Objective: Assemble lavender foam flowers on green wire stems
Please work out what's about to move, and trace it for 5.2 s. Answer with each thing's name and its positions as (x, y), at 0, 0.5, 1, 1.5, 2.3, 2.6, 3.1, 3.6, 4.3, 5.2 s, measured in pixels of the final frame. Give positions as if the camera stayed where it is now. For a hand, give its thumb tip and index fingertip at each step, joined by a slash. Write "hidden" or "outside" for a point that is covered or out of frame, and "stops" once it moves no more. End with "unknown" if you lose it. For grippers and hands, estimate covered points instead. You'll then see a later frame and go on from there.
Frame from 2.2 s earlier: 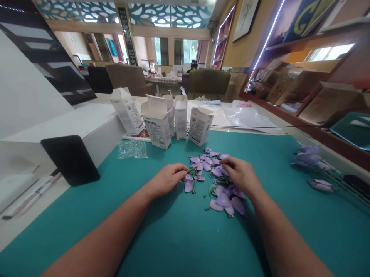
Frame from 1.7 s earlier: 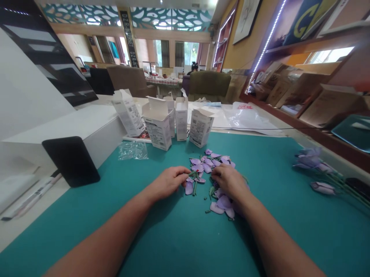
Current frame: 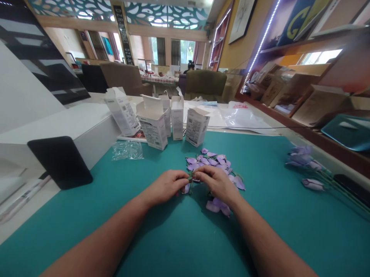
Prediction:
green flower stem: (190, 179) (187, 176) (186, 173) (186, 173) (184, 172) (185, 172) (185, 172) (186, 173) (186, 174) (180, 168)
pile of lavender petals and green parts: (219, 175) (219, 175) (219, 175) (216, 184) (215, 182) (213, 181) (215, 182) (215, 182) (217, 181) (211, 179)
left hand: (190, 182)/(191, 188) (187, 182)/(193, 176) (185, 178)/(191, 169) (186, 178)/(191, 170) (183, 176)/(189, 168) (183, 176)/(190, 168) (184, 176)/(191, 169) (185, 178)/(191, 170) (186, 178)/(192, 172) (178, 172)/(184, 166)
right hand: (197, 173)/(195, 177) (215, 160)/(213, 162) (224, 161)/(222, 164) (225, 178)/(220, 180) (224, 176)/(218, 179) (220, 196)/(215, 191) (227, 182)/(220, 183) (230, 191)/(224, 192) (230, 181)/(227, 184) (211, 175)/(199, 170)

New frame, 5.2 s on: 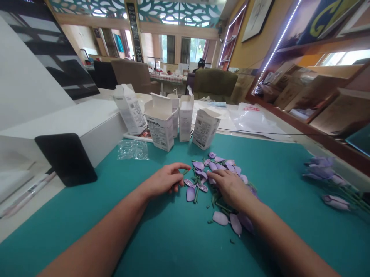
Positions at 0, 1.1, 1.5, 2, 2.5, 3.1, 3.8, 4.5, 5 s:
left hand: (185, 177)/(191, 170) (186, 179)/(193, 172) (187, 180)/(193, 172) (188, 180)/(193, 173) (189, 181)/(194, 174) (191, 182)/(196, 176) stops
right hand: (219, 182)/(206, 175) (226, 184)/(213, 177) (250, 174)/(239, 172) (228, 165)/(224, 168) (231, 166)/(228, 166) (238, 176)/(234, 175) (253, 183)/(248, 183) (261, 199)/(257, 199) (251, 189)/(250, 189)

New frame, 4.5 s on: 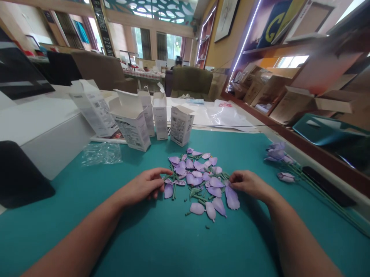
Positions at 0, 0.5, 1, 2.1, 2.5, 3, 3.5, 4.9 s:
green flower stem: (166, 177) (166, 177) (166, 177) (166, 177) (167, 177) (166, 177) (166, 177) (170, 184)
left hand: (166, 182)/(172, 175) (167, 182)/(172, 175) (167, 182)/(172, 175) (168, 182)/(173, 176) (168, 181)/(173, 176) (167, 181)/(173, 176) (168, 181)/(174, 176) (169, 189)/(175, 187)
right hand: (232, 186)/(229, 186) (224, 178)/(224, 179) (217, 182)/(214, 176) (216, 180)/(211, 178) (217, 181)/(213, 180) (221, 181)/(219, 181) (210, 172)/(209, 173) (179, 183)/(179, 186)

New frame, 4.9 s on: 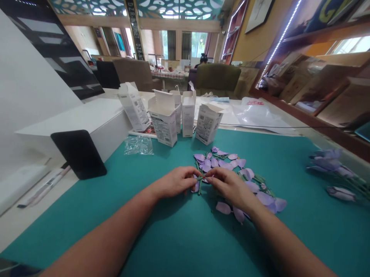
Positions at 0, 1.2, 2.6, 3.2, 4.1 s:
left hand: (198, 182)/(203, 182) (199, 186)/(201, 191) (199, 180)/(205, 180) (199, 182)/(204, 183) (202, 184)/(203, 185)
right hand: (207, 178)/(207, 182) (221, 183)/(221, 185) (212, 179)/(209, 177) (212, 180)/(207, 181) (206, 184)/(205, 186)

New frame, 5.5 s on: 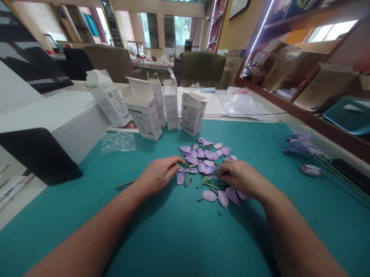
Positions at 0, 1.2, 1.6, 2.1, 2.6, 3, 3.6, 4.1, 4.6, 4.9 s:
right hand: (225, 177)/(220, 181) (211, 178)/(203, 177) (223, 162)/(215, 160) (212, 163)/(209, 162) (207, 168)/(202, 158) (226, 160)/(219, 160) (219, 173)/(216, 178) (198, 168)/(186, 163) (216, 161)/(209, 164) (202, 160)/(198, 160)

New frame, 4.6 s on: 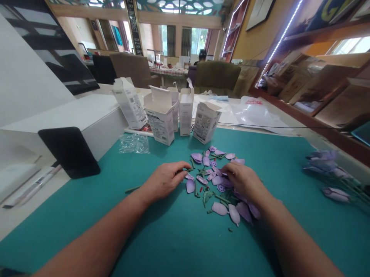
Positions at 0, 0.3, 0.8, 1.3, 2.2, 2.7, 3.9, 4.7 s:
green flower stem: (188, 170) (189, 171) (190, 171) (190, 173) (193, 177) (192, 177) (183, 175) (181, 176)
pile of lavender petals and green parts: (222, 182) (225, 184) (244, 182) (236, 181) stops
small connector piece: hidden hidden (206, 164) (204, 174) (202, 175) (203, 174) (206, 186) hidden
left hand: (188, 172)/(192, 171) (188, 173)/(192, 171) (189, 173)/(192, 171) (190, 176)/(195, 173) (192, 179)/(196, 177) (194, 179)/(197, 175) (190, 175)/(186, 180) (186, 175)/(185, 181)
right hand: (228, 172)/(221, 174) (214, 170)/(209, 169) (207, 167)/(205, 168) (206, 176)/(204, 173) (206, 176)/(199, 174) (210, 176)/(201, 174) (210, 188)/(202, 188) unknown

